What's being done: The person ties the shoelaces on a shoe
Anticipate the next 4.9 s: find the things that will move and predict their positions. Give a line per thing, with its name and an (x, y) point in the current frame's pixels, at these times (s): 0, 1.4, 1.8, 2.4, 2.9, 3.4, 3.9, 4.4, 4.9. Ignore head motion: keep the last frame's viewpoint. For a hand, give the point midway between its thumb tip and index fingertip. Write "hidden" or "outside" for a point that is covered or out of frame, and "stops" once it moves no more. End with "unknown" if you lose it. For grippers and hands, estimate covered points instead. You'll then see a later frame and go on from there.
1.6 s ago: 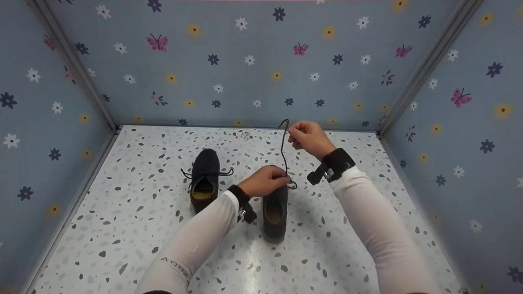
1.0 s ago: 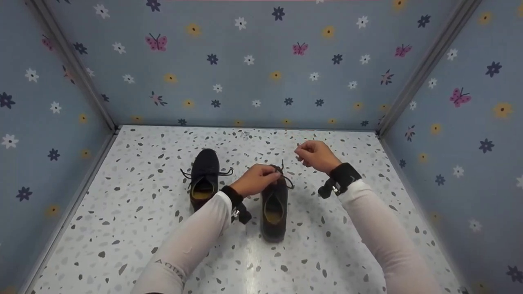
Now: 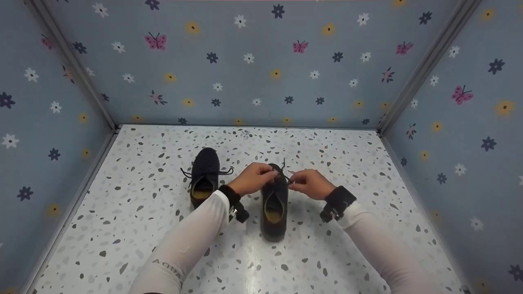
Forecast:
left hand: (270, 173) (270, 171) (269, 171) (269, 173) (264, 177) stops
right hand: (282, 183) (303, 180) (288, 188) (272, 188) (279, 188) (292, 170) (280, 172) (272, 181) (279, 179)

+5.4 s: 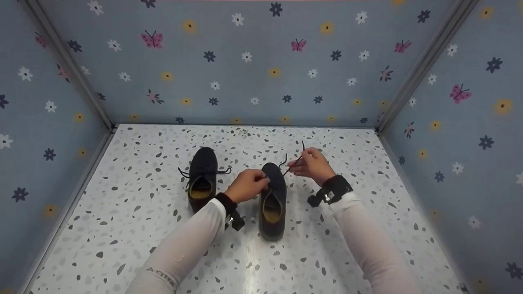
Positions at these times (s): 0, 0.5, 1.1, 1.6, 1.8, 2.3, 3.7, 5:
black shoelace: (283, 175) (282, 177) (279, 182) (277, 185) (277, 187) (276, 190) stops
left hand: (263, 179) (263, 169) (260, 156) (262, 164) (260, 167) (254, 174) (252, 169) (252, 178)
right hand: (295, 151) (298, 146) (288, 148) (293, 150) (300, 152) (303, 159) (301, 167) (294, 182)

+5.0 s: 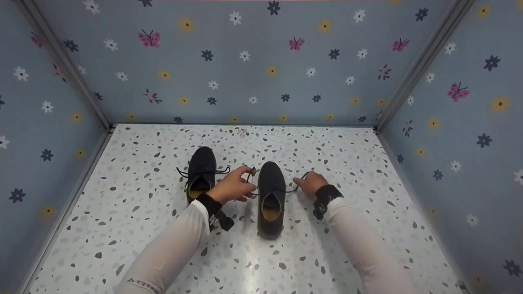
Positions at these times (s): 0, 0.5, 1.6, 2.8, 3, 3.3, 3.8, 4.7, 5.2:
black shoelace: (273, 191) (274, 190) (273, 180) (267, 179) (266, 179) (263, 178) (261, 178) stops
right hand: (293, 181) (294, 186) (286, 150) (269, 151) (274, 156) (275, 164) (262, 181) (258, 183) (264, 182)

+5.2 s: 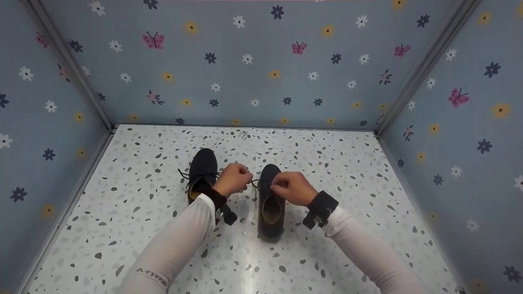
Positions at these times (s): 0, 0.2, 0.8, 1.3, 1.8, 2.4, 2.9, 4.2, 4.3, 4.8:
black shoelace: (259, 183) (259, 183) (262, 183) (261, 181) (262, 183) (263, 188) (271, 190) stops
left hand: (245, 173) (247, 173) (250, 176) (249, 175) (248, 175) (256, 184) (269, 197) (274, 206) (272, 205) (259, 186)
right hand: (266, 184) (268, 183) (271, 182) (272, 181) (270, 179) (271, 173) stops

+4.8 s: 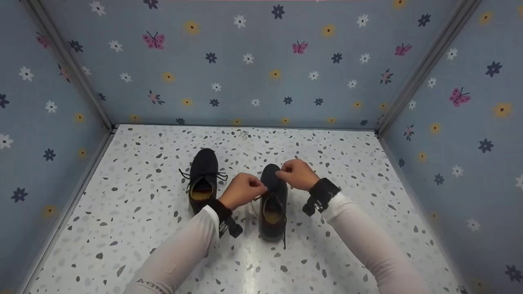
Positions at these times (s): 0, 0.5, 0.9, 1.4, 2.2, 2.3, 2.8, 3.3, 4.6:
left hand: (260, 186) (263, 177) (268, 175) (269, 174) (263, 176) (262, 176) (259, 178) stops
right hand: (275, 172) (274, 172) (274, 172) (273, 172) (276, 185) (273, 192) (271, 198) (273, 189) (269, 185)

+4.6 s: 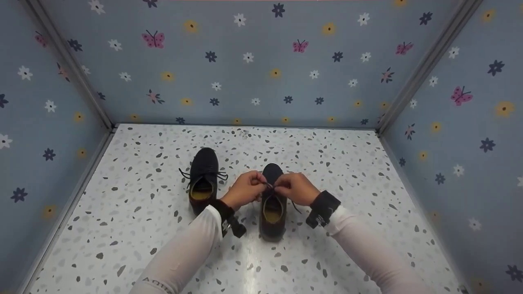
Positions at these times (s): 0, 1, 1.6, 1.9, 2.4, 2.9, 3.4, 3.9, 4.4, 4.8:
left hand: (260, 182) (261, 194) (261, 197) (259, 186) (262, 181) (265, 184) (265, 185) (264, 182) (262, 180) (257, 178)
right hand: (269, 185) (271, 183) (272, 185) (274, 185) (274, 186) (273, 186) (272, 185) (272, 185) (276, 186) (280, 182)

